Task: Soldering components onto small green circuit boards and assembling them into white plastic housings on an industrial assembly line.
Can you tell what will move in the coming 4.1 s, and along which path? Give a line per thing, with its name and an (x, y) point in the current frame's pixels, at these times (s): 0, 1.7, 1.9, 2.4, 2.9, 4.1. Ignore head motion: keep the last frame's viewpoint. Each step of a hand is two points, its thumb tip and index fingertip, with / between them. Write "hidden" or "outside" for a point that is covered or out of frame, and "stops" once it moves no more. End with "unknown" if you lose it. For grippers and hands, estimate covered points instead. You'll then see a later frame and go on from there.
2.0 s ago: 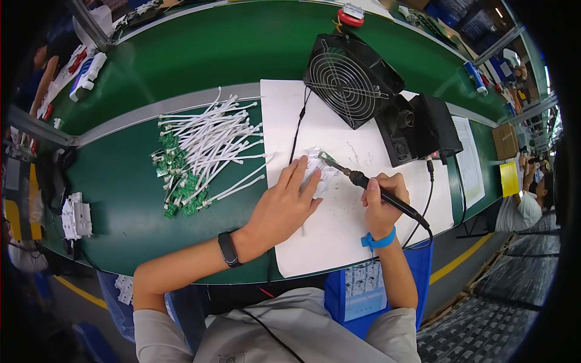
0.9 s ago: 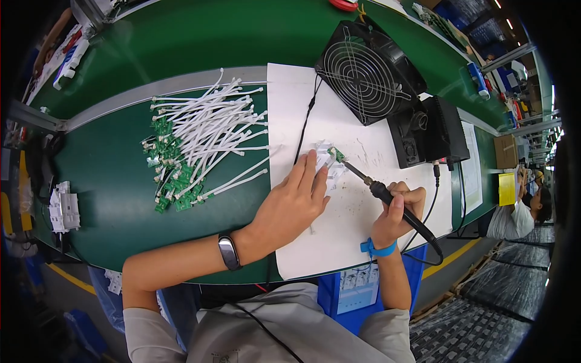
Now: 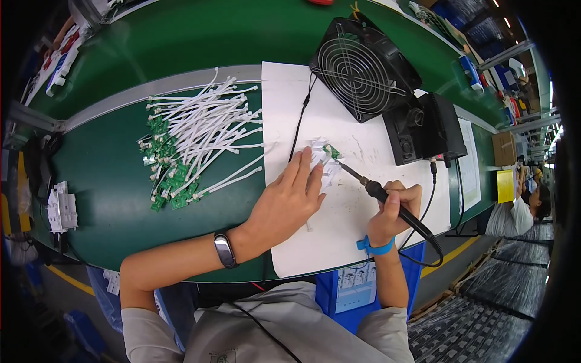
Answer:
black soldering iron: (381, 194) (437, 131) stops
white housing with wired circuit board: (322, 162) (43, 115) stops
white plastic housing: hidden hidden hidden (66, 200) (140, 222) (181, 264)
green circuit board with white cable: hidden (190, 199) (190, 200) (206, 198) (182, 217) (178, 256)
left hand: (318, 194)/(313, 166) (117, 120)/(94, 93) (77, 193)/(54, 165) (69, 199)/(63, 188) (123, 208)/(133, 198) (151, 177)/(220, 243)
right hand: (393, 188)/(394, 196) (237, 200)/(239, 190) (212, 201)/(211, 188) (218, 201)/(224, 186) (193, 217)/(196, 201) (195, 258)/(190, 250)

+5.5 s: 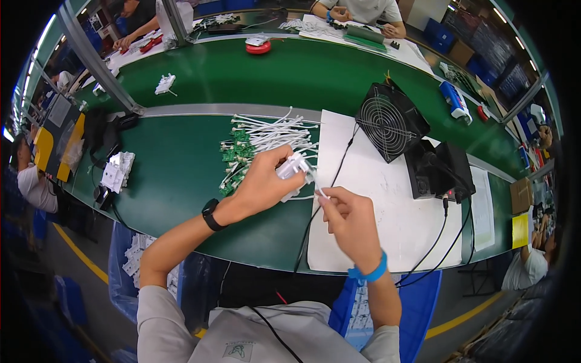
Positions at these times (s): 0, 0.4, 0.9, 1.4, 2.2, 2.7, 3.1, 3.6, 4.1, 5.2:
black soldering iron: (447, 169) (447, 169) (448, 170) (445, 193) (405, 201) (400, 207) (399, 206) (404, 207) (400, 207) (422, 202)
white plastic housing: (294, 172) (330, 172) (336, 201) (356, 194) (353, 195) (353, 195) (353, 195) (348, 190) (347, 189) (364, 185)
green circuit board with white cable: (310, 172) (343, 171) (350, 204) (366, 194) (361, 197) (361, 196) (361, 196) (357, 192) (356, 192) (373, 178)
left hand: (302, 172)/(293, 171) (340, 176)/(332, 172) (343, 206)/(339, 199) (359, 198)/(360, 178) (344, 210)/(360, 193) unknown
right hand: (320, 203)/(319, 191) (341, 210)/(342, 189) (437, 160)/(441, 161) (451, 186)/(449, 188) (411, 196)/(410, 201) (402, 204)/(406, 209) (400, 205)/(405, 208) (404, 205)/(406, 211) (395, 205)/(400, 211) (424, 200)/(423, 206)

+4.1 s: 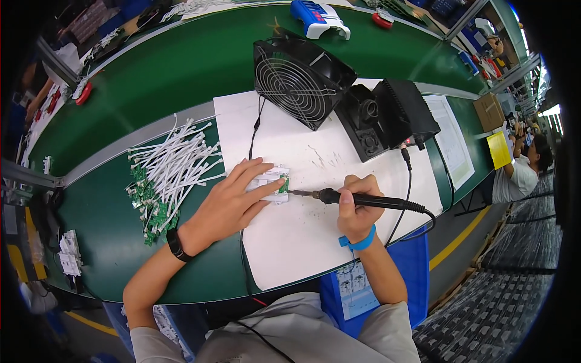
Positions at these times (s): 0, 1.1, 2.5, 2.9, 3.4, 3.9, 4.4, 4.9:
black soldering iron: (340, 197) (371, 180) (339, 184) (352, 182) (353, 182) (382, 179) (401, 115) (392, 112)
white plastic housing: (271, 184) (291, 170) (295, 176) (296, 176) (298, 176) stops
green circuit board with white cable: (283, 185) (298, 160) stops
left hand: (263, 203)/(281, 183) (298, 195)/(294, 167) (296, 206)/(293, 180) unknown
right hand: (336, 188)/(345, 192) (374, 171)/(375, 177) (338, 174)/(349, 181) (361, 170)/(366, 182) (361, 169)/(366, 181) (396, 169)/(395, 180) (391, 103)/(390, 109) (385, 114)/(392, 109)

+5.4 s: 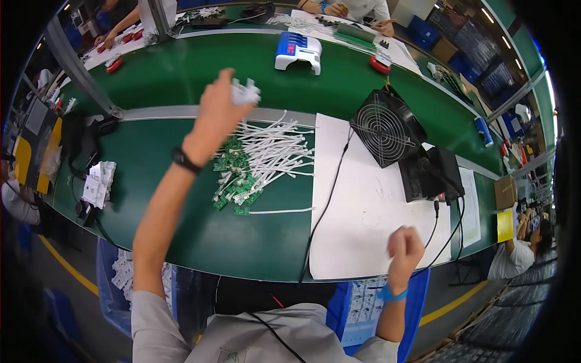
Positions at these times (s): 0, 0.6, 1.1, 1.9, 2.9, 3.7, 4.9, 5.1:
black soldering iron: (441, 175) (441, 175) (441, 175) (441, 175) (441, 175) (441, 175) (448, 176) (452, 186)
white plastic housing: (243, 93) (141, 85) stops
white plastic housing: hidden hidden (103, 175) (204, 205) (256, 222) (274, 212) (332, 214) (338, 214)
green circuit board with white cable: (242, 211) (242, 211) (242, 211) (262, 202) (282, 218) (291, 208) (344, 211) (348, 214)
left hand: (247, 103)/(230, 70) (121, 138)/(104, 109) (105, 189)/(90, 171) (175, 175)/(225, 178) (221, 200)/(274, 186) (282, 210)/(284, 197) (336, 213)/(343, 192) (344, 213)/(350, 191)
right hand: (398, 235)/(395, 237) (434, 301)/(427, 320) (246, 301)/(241, 289) (267, 208)/(272, 206) (285, 212)/(280, 210) (304, 211)/(305, 197) (438, 167)/(439, 166) (453, 182)/(453, 180)

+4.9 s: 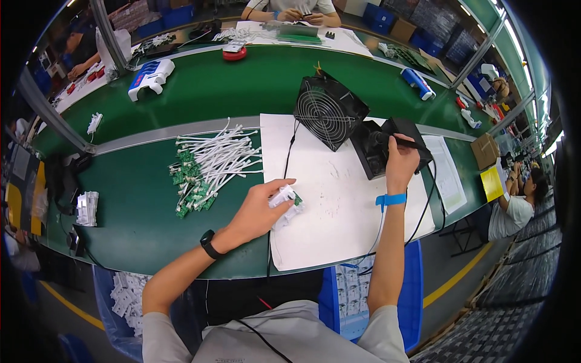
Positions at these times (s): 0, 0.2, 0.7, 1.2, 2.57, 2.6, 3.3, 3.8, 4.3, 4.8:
black soldering iron: (402, 142) (404, 150) (367, 177) (352, 177) (353, 174) (353, 174) (348, 171) (359, 171) (358, 176) (342, 182)
white plastic housing: (286, 205) (295, 204) (304, 199) (297, 206) (276, 205) (276, 205) (282, 203) (286, 202) (304, 202) (310, 203)
green circuit board with white cable: (297, 200) (303, 202) (310, 187) (307, 192) (301, 191) (300, 191) (304, 187) (307, 184) (316, 180) (314, 178)
left hand: (290, 203)/(293, 182) (299, 202)/(302, 180) (298, 211)/(298, 180) (290, 212)/(304, 191) (275, 209)/(299, 190) (275, 209)/(299, 190) unknown
right hand: (391, 136)/(393, 136) (408, 146)/(408, 145) (378, 173)/(377, 175) (358, 181)/(361, 181) (344, 189)/(351, 190) (344, 189)/(351, 190) (345, 185)/(351, 186) (358, 184)/(366, 184) (364, 183)/(372, 188) (346, 189)/(357, 195)

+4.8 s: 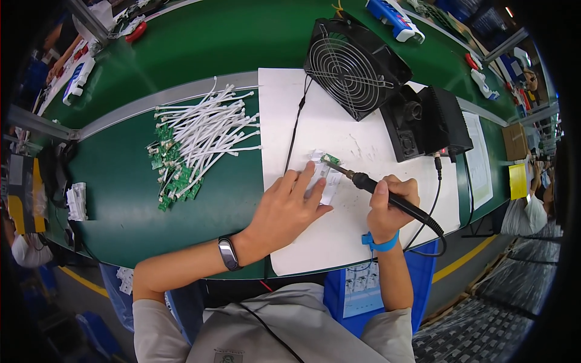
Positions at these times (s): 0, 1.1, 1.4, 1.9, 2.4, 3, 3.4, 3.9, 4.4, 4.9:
black soldering iron: (372, 186) (387, 192) (391, 194) (457, 155) (430, 116) (438, 121) stops
white plastic housing: (324, 177) (328, 178) (329, 178) (329, 180) (333, 172) (164, 47) stops
white plastic housing: hidden hidden hidden hidden hidden hidden hidden (74, 197) (119, 162) (178, 150)
green circuit board with white cable: hidden hidden hidden hidden hidden hidden (176, 126) (158, 76) outside (183, 175)
left hand: (322, 208)/(319, 182) (321, 210)/(319, 182) (321, 210)/(319, 181) (321, 210)/(317, 182) (321, 206)/(315, 176) (156, 63)/(123, 48) (89, 189)/(64, 174) (85, 195)/(66, 178) (91, 145)/(108, 146) (136, 129)/(178, 125)
right hand: (372, 179)/(385, 189) (399, 183)/(404, 194) (402, 185)/(406, 193) (466, 148)/(463, 159) (419, 111)/(423, 110) (277, 172)/(285, 167) (175, 131)/(176, 122) (166, 78)/(168, 77) (184, 19)/(190, 24) (192, 178)/(193, 176)

